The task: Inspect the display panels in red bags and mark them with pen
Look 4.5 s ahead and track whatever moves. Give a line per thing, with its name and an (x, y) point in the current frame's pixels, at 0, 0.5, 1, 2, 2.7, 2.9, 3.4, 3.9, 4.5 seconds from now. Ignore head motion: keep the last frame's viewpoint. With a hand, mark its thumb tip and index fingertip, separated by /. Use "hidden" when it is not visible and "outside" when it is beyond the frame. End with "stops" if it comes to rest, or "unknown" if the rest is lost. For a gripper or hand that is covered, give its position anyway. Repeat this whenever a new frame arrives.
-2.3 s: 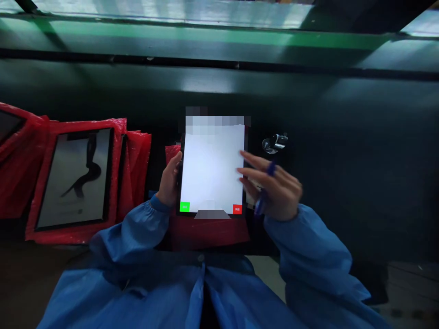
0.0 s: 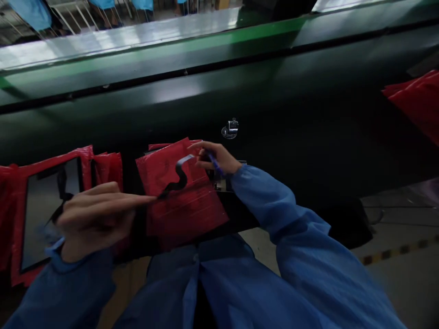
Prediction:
display panel with black ribbon cable: (113, 199) (175, 188) (174, 186) (172, 188) (172, 188) (166, 196) (162, 211) (44, 212) (38, 214)
red bubble bag: (180, 194) (180, 194) (180, 194) (180, 194) (180, 194) (175, 199) (173, 211) (62, 215) (41, 216)
blue pen: (215, 164) (232, 158) (211, 182) (217, 172) (214, 174) (215, 174) (215, 174) (214, 175) (201, 199)
orange flex test cable: (201, 157) (208, 164) (195, 182) (198, 172) (198, 174) (198, 173) (198, 174) (198, 172) (175, 176)
left hand: (141, 215)/(157, 198) (138, 200)/(155, 189) (188, 183)/(190, 183) (144, 191)/(149, 192) (152, 233)/(151, 237) (142, 248)/(140, 252) (145, 215)/(143, 203) (2, 231)/(5, 236) (163, 170)/(166, 165)
right hand: (198, 163)/(195, 150) (204, 162)/(217, 155) (190, 184)/(203, 180) (191, 170)/(208, 169) (191, 172)/(205, 172) (191, 171)/(206, 171) (191, 172)/(207, 172) (191, 172)/(205, 171) (178, 183)/(177, 180)

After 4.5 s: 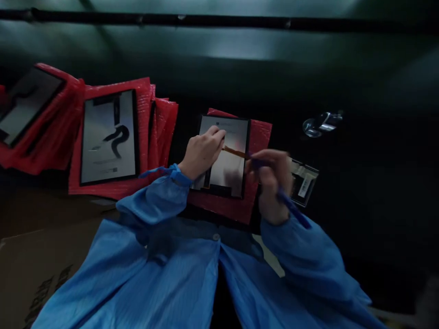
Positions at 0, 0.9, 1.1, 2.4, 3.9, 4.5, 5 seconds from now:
display panel with black ribbon cable: (110, 136) (111, 140) (113, 140) (130, 136) stops
display panel with black ribbon cable: (223, 155) (215, 150) (215, 150) (221, 153) hidden hidden hidden
red bubble bag: (112, 140) (117, 147) (120, 148) (125, 139) stops
blue pen: (281, 195) (215, 154) (164, 144) (240, 194) (297, 160) (295, 159) (300, 159)
orange flex test cable: (235, 153) (240, 152) (241, 152) (240, 154) (275, 143) (275, 141) (270, 140)
left hand: (222, 140)/(224, 135) (77, 136)/(82, 138) (80, 112)/(98, 124) (219, 145)/(226, 135) unknown
right hand: (258, 164)/(248, 159) (195, 150)/(200, 120) (142, 144)/(166, 107) (211, 177)/(222, 187) (266, 143)/(283, 144) (271, 142)/(279, 144) (269, 140)/(279, 144)

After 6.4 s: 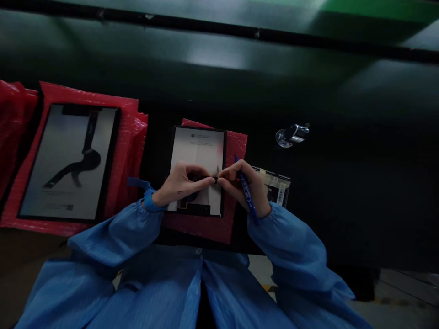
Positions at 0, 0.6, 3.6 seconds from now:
display panel with black ribbon cable: (197, 171) (197, 173) (190, 158)
blue pen: (245, 188) (260, 185) (290, 191)
orange flex test cable: (220, 178) (227, 167) (227, 167)
left hand: (218, 180)/(212, 185) (186, 150)/(181, 153) (157, 136)/(177, 142)
right hand: (216, 179)/(233, 181) (245, 164)/(246, 157) (281, 173)/(276, 172)

